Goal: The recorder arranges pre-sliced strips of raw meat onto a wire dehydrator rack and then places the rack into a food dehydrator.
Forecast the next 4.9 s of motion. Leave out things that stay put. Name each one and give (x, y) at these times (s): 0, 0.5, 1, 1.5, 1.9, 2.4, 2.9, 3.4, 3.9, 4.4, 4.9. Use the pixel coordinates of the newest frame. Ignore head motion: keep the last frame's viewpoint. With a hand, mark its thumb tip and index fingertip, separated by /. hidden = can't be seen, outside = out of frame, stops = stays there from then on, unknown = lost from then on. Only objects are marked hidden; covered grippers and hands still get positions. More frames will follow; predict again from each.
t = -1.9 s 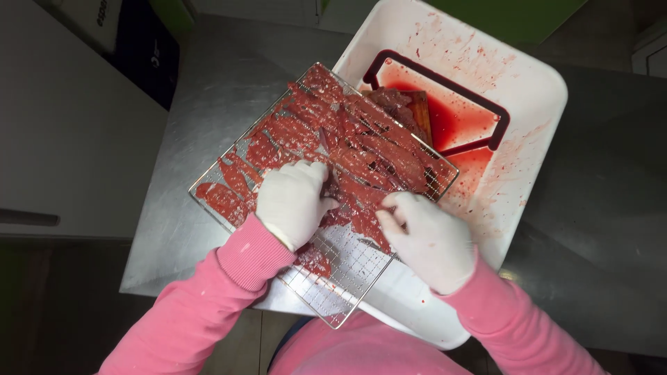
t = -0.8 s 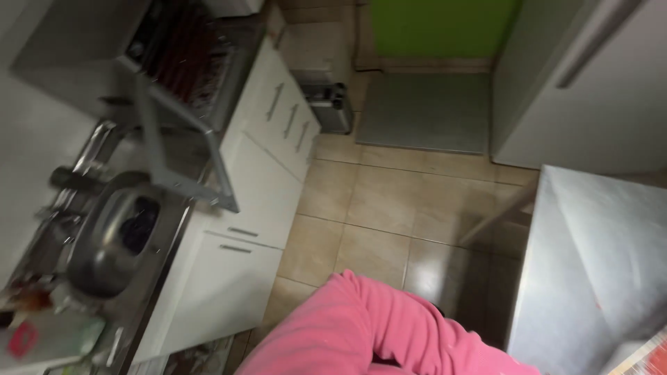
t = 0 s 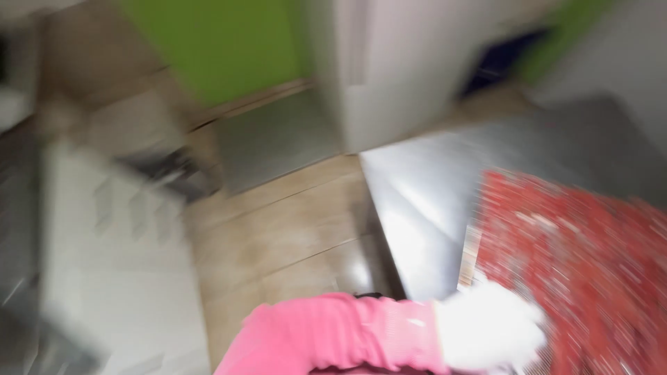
wire dehydrator rack: (584, 286) (584, 286) (584, 286) (584, 286) (584, 286) (584, 286) (584, 286) (552, 265) (526, 259) (556, 269) (582, 282)
left hand: (527, 358)/(528, 350) (630, 355)/(651, 338) outside outside outside outside/(562, 374) (474, 254)/(466, 210) (451, 182)/(454, 188) (439, 186)/(450, 191) (449, 190)/(462, 195) (454, 200)/(466, 203)

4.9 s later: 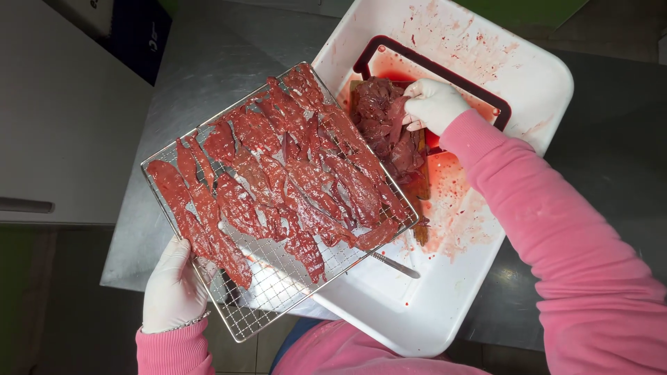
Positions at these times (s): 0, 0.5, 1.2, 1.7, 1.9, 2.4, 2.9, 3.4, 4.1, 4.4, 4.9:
wire dehydrator rack: (278, 197) (294, 193) stops
raw meat strip: (399, 117) (373, 141) (278, 238) (260, 246) (260, 236) (264, 242) (277, 292) (268, 266) (269, 254) stops
left hand: (179, 241)/(195, 226) (178, 243)/(171, 230) (282, 234)/(280, 224) (258, 230)/(257, 227) (256, 235)/(256, 228) (242, 229)/(241, 224) (274, 273)/(271, 267) (256, 234)/(244, 223) (340, 159)/(343, 144) (389, 152)/(397, 144) (386, 142)/(394, 139)
right hand: (407, 106)/(403, 100) (395, 123)/(381, 117) (300, 234)/(277, 188) (289, 244)/(267, 196) (272, 245)/(261, 202) (299, 234)/(289, 214) (316, 286)/(314, 268) (333, 289)/(329, 267) (444, 240)/(439, 217) (430, 240)/(426, 215) (434, 234)/(432, 212)

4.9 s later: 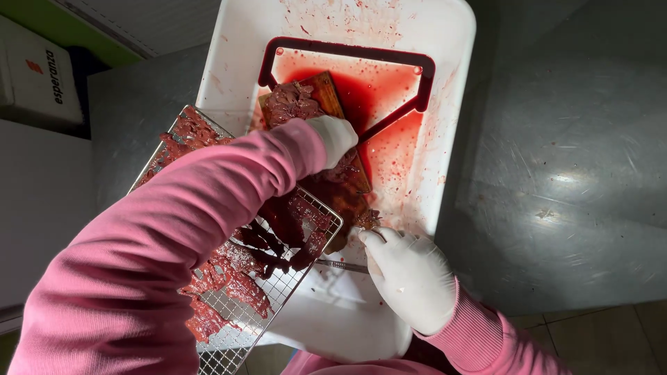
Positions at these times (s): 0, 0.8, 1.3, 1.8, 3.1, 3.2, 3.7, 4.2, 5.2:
raw meat strip: hidden (337, 157) (351, 185) (281, 276) (198, 373) stops
left hand: (327, 155)/(336, 148) (323, 143)/(336, 142) (346, 166)/(363, 166) (275, 268)/(284, 257) (198, 323)/(178, 306) (180, 311)/(159, 303) (277, 195)/(274, 181) (323, 171)/(335, 165) (358, 150)/(369, 134)
right hand: (373, 257)/(367, 232) (380, 255)/(375, 231) (381, 200)/(384, 160) (306, 260)/(304, 248) outside (274, 372)/(297, 362) (386, 259)/(390, 254) (375, 265)/(385, 264) (371, 153)/(372, 136)

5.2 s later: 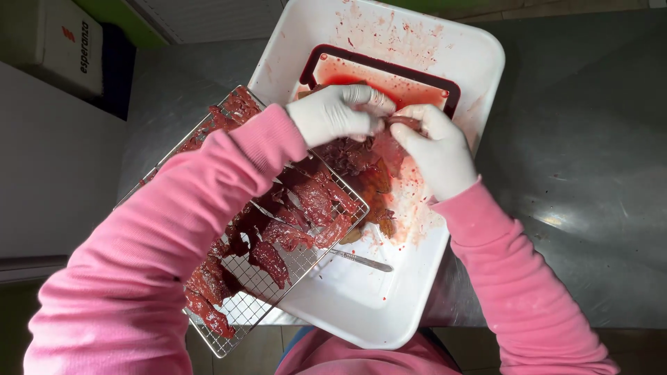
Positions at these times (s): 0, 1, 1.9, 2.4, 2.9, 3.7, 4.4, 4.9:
small raw meat strip: (403, 123) (400, 132) (437, 141) (358, 192) (284, 237) (272, 257) stops
wide raw meat slice: (388, 149) (384, 140) (351, 96) hidden hidden hidden hidden hidden
left hand: (382, 128)/(393, 117) (384, 118)/(387, 120) (340, 72)/(349, 74) (347, 207)/(346, 180) (261, 261)/(266, 252) (253, 238)/(241, 215) (343, 134)/(345, 121) (330, 95)/(327, 88)
right hand: (393, 132)/(396, 118) (401, 136)/(405, 126) (452, 149)/(441, 133) (354, 201)/(348, 184) (288, 234)/(287, 218) (343, 227)/(337, 215) (400, 211)/(402, 197) (384, 213)/(387, 200)

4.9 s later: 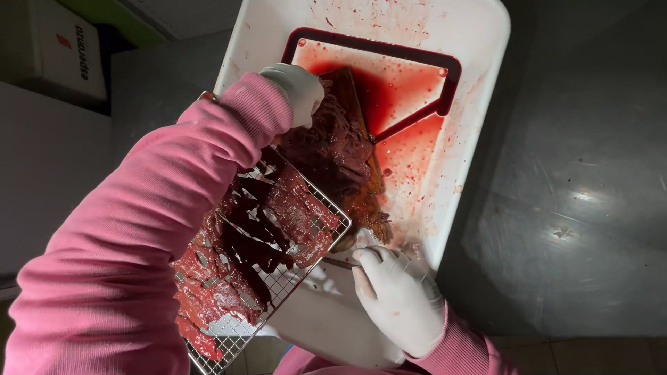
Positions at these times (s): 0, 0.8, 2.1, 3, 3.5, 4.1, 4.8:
raw meat strip: hidden hidden (322, 96) (204, 309) (213, 327) (233, 352) outside
left hand: (304, 126)/(302, 117) (305, 108)/(309, 104) (325, 94)/(324, 92) (246, 264)/(246, 256) (252, 301)/(251, 252) (237, 333)/(246, 320) outside
right hand: (357, 271)/(361, 257) (361, 270)/(364, 253) (371, 269)/(370, 252) (260, 265)/(251, 250) (277, 274)/(266, 258) (288, 313)/(282, 298) (249, 366)/(244, 349)

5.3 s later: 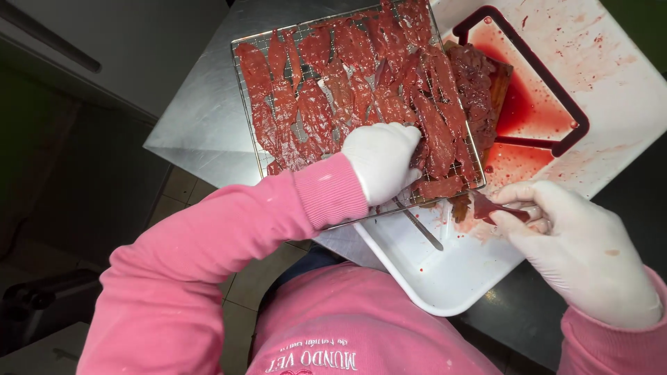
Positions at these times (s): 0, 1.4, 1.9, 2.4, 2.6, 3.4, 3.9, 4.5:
raw meat strip: (492, 209) (374, 201) (374, 201) (374, 201) (379, 198) (402, 189) stops
raw meat strip: hidden (372, 174) (374, 167) (469, 170) (489, 177) (472, 189) (481, 186) (363, 165)
left hand: (415, 171)/(406, 152) (369, 175)/(371, 180) (358, 153)/(355, 163) (340, 178)/(336, 186) (339, 206)/(336, 202) (393, 200)/(389, 183) (386, 200)/(381, 188) (367, 166)/(344, 171)
right hand: (498, 224)/(498, 205) (392, 197)/(396, 150) (411, 152)/(401, 145) (482, 170)/(473, 159) (514, 173)/(505, 160) (493, 186)/(482, 171) (492, 193)/(488, 165) (428, 198)/(427, 166)

